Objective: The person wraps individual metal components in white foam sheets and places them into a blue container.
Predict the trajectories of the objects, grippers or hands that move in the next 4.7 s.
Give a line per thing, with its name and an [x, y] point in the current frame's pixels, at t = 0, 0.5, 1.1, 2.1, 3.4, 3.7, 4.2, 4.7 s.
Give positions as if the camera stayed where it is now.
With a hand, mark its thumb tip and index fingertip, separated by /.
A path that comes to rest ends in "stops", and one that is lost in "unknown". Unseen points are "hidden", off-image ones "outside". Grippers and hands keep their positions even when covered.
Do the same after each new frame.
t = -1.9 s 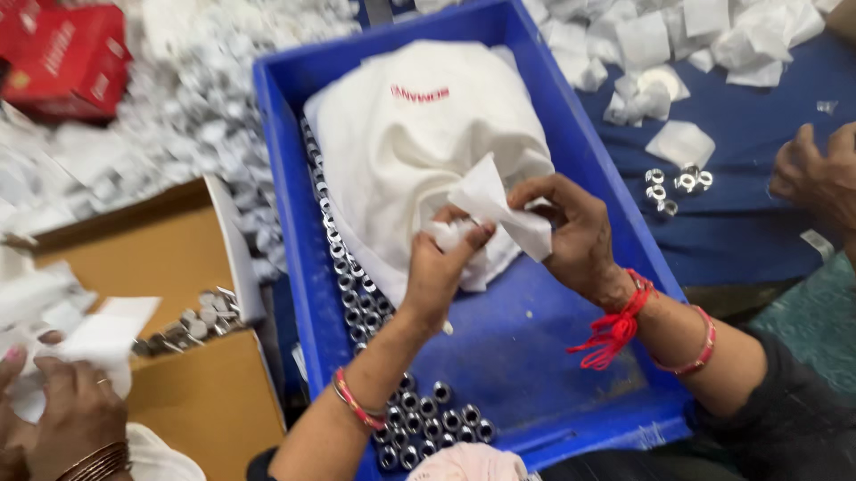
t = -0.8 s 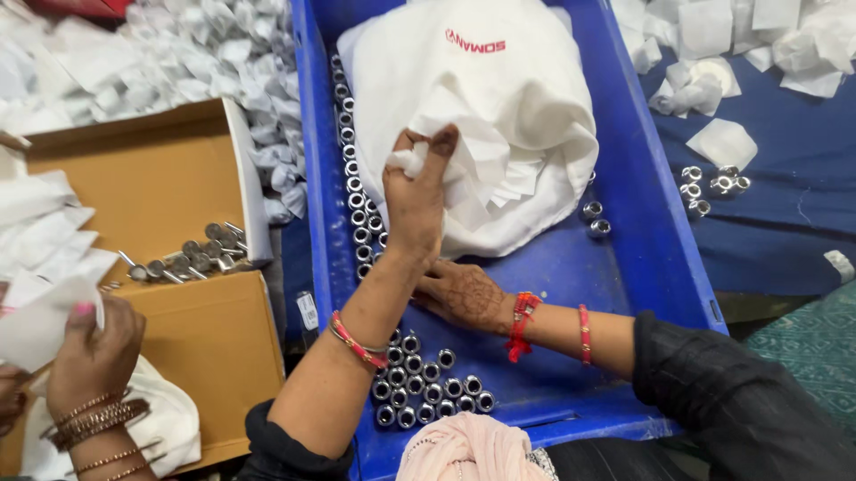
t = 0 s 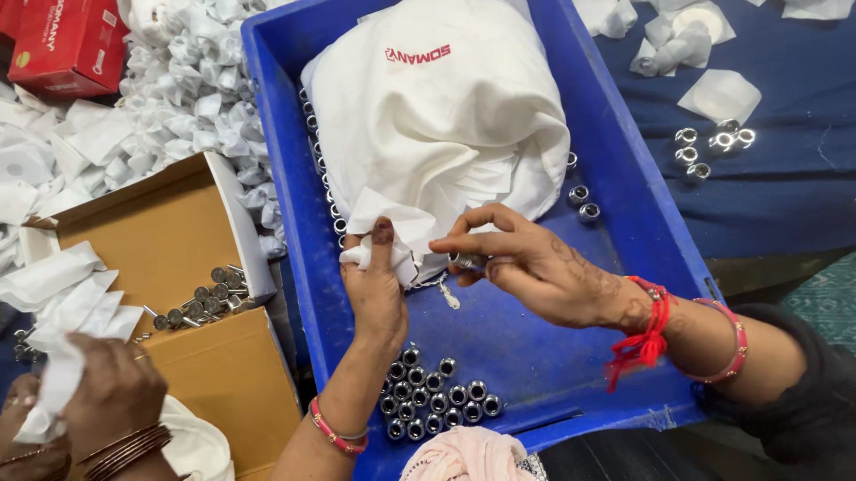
white foam wrapping sheet: [396, 224] [413, 224] [448, 227] [491, 282] [453, 260] [442, 260] [448, 282] [437, 270]
bunch of white foam sheets: [364, 255] [383, 263] [410, 268] [431, 296] [422, 296] [412, 292] [422, 308] [407, 295]
left hand: [382, 224]/[382, 209] [395, 230]/[394, 216] [429, 245]/[422, 225] [472, 279]/[458, 253] [447, 274]/[449, 254] [438, 267]/[438, 251] [455, 293]/[459, 277] [424, 270]/[435, 259]
right hand: [487, 260]/[437, 248] [483, 254]/[462, 232] [480, 236]/[495, 224] [474, 278]/[485, 257] [475, 269]/[463, 250] [480, 272]/[457, 259] [469, 288]/[471, 264] [462, 268]/[454, 255]

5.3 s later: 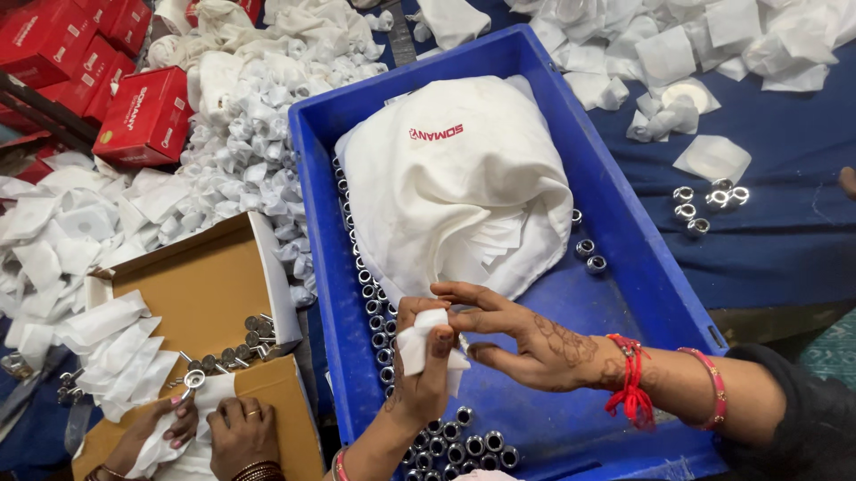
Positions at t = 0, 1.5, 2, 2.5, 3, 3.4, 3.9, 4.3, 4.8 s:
white foam wrapping sheet: [441, 321] [508, 351] [522, 352] [517, 341] [513, 336] [512, 305] [413, 268] hidden hidden
bunch of white foam sheets: [419, 350] [491, 373] [486, 370] [485, 371] [488, 371] [500, 366] [502, 368] [458, 316] [418, 309]
left hand: [444, 326]/[442, 307] [478, 390]/[481, 363] [467, 387]/[477, 355] [466, 386]/[475, 359] [470, 386]/[476, 358] [477, 381]/[486, 354] [486, 381]/[492, 358] [468, 284]/[475, 279] [423, 297]/[422, 271]
right hand: [480, 355]/[436, 327] [508, 376]/[495, 357] [520, 378]/[506, 360] [529, 356]/[506, 351] [523, 352]/[500, 344] [499, 327]/[494, 314] [416, 294]/[391, 274] [452, 263]/[444, 244] [460, 300]/[459, 282]

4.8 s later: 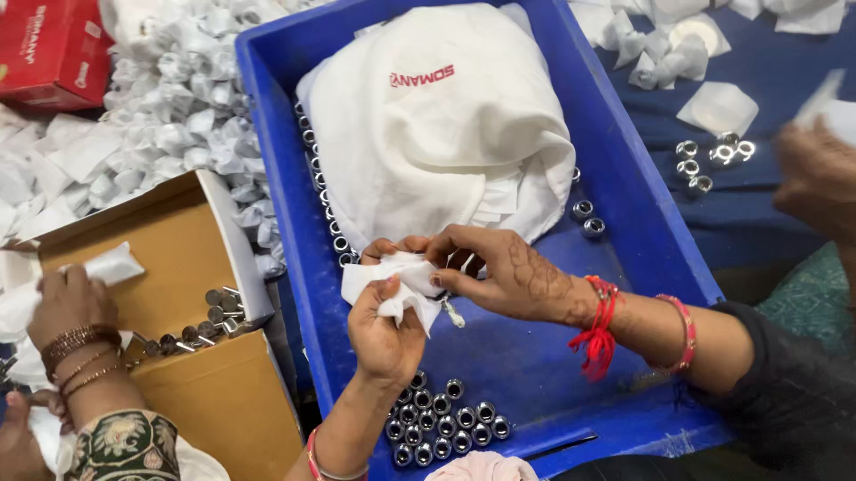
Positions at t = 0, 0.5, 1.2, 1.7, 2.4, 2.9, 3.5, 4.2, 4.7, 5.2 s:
bunch of white foam sheets: [389, 290] [412, 282] [373, 288] [425, 298] [370, 289] [347, 279] [353, 283] [362, 277] [379, 282] [399, 288]
white foam wrapping sheet: [415, 271] [427, 249] [436, 243] [409, 235] [399, 249] [362, 240] [372, 246] [394, 253] [412, 254] [429, 262]
chrome metal nut: [453, 389] [453, 389] [453, 389] [453, 389] [453, 389] [463, 387] [450, 310] [445, 266] [455, 257] hidden
left hand: [395, 277]/[392, 248] [416, 286]/[407, 226] [389, 280]/[376, 260] [437, 275]/[433, 269] [403, 259]/[381, 233] [372, 250]/[348, 234] [353, 245]/[363, 234] [374, 249]/[370, 248] [401, 262]/[391, 254] [456, 280]/[414, 252]
right hand: [435, 280]/[433, 259] [445, 257]/[438, 243] [480, 207]/[456, 194] [456, 231]/[460, 216] [448, 246]/[437, 240] [461, 396]/[449, 394] [453, 324]/[445, 310] [461, 274]/[435, 254] [462, 258]/[459, 241] [462, 262]/[483, 248]

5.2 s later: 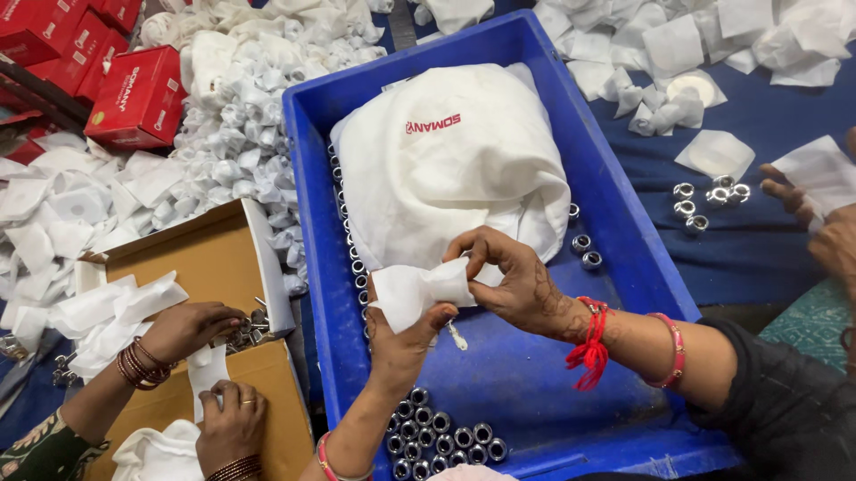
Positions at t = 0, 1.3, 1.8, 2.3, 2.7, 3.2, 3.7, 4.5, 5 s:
bunch of white foam sheets: [399, 310] [384, 291] [412, 282] [416, 294] [409, 293] [416, 291] [434, 298] [419, 289] [398, 274]
white foam wrapping sheet: [427, 287] [424, 287] [433, 276] [435, 281] [428, 282] [435, 282] [448, 286] [438, 276] [443, 270]
left hand: [451, 304]/[414, 277] [400, 276]/[394, 268] [404, 266]/[421, 260] [414, 275]/[423, 270] [408, 273]/[419, 270] [420, 276]/[433, 274] [437, 282]/[446, 280] [420, 278]/[433, 262] [402, 270]/[392, 254]
right hand: [456, 288]/[475, 275] [435, 305]/[413, 275] [440, 270]/[436, 261] [446, 277]/[441, 267] [454, 283]/[434, 276] [448, 281]/[442, 271] [446, 281]/[447, 272] [451, 283]/[436, 253] [459, 269]/[437, 253]

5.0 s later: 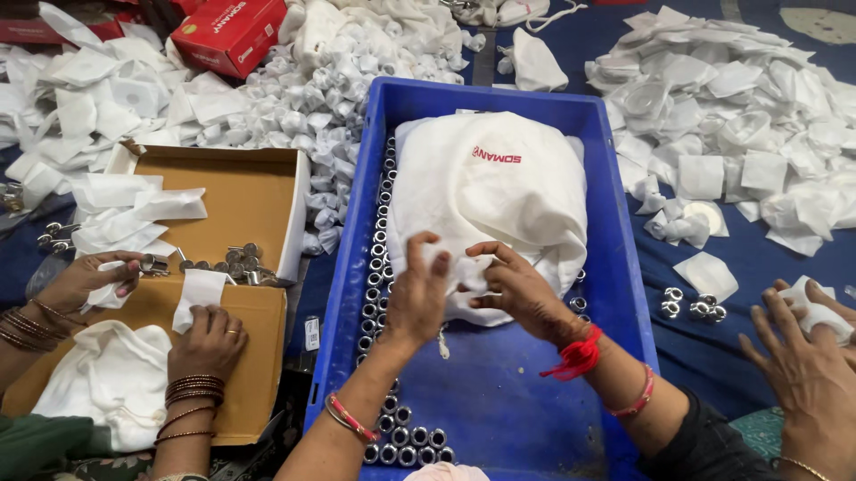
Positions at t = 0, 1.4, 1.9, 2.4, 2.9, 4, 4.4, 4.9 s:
bunch of white foam sheets: [433, 258] [429, 265] [437, 271] [441, 296] [446, 305] [330, 231] [340, 226] [363, 230]
white foam wrapping sheet: hidden [462, 272] [512, 226] [462, 256] [471, 257] [365, 237] [384, 229] [395, 229]
chrome metal nut: hidden hidden hidden hidden hidden hidden [401, 295] [438, 296]
left hand: [443, 254]/[432, 240] [442, 275]/[452, 253] [447, 269]/[457, 267] [444, 264]/[449, 268] [458, 258]/[458, 262] [344, 224]/[368, 230] [359, 218]/[371, 216] [385, 227]/[388, 220]
right hand: [486, 277]/[470, 257] [491, 271]/[485, 248] [544, 234]/[539, 220] [493, 272]/[488, 255] [500, 257]/[486, 257] [429, 334]/[425, 320] [400, 330]/[391, 308] [445, 310]/[447, 291]

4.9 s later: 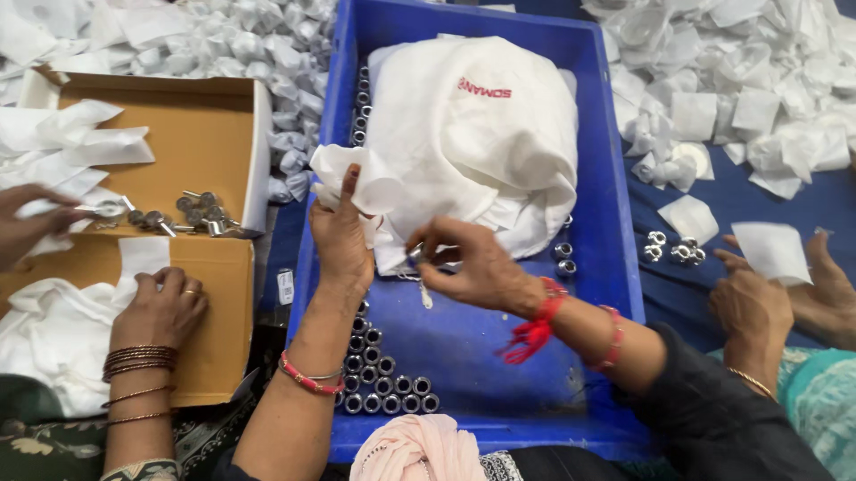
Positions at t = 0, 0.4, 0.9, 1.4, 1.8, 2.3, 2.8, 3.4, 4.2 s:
bunch of white foam sheets: [328, 180] [376, 208] [399, 228] [436, 253] [464, 271] hidden hidden hidden hidden
white foam wrapping sheet: [365, 179] [417, 210] [435, 226] [473, 264] [522, 251] [480, 253] [473, 253] [472, 250] [462, 248]
chrome metal nut: [417, 254] [471, 243] [479, 244] hidden hidden hidden hidden hidden hidden
left hand: [353, 176]/[356, 168] [407, 194]/[403, 201] [434, 220]/[429, 223] [498, 279]/[489, 253] [504, 283]/[493, 279] [470, 231]/[464, 227] [473, 244]/[468, 237] stops
right hand: [426, 269]/[427, 248] [471, 251]/[463, 230] [488, 240]/[490, 230] [477, 253]/[485, 228] [517, 240]/[525, 230] [487, 255]/[482, 240] [482, 249]/[481, 233] [482, 250]/[479, 233] [466, 255]/[471, 234]

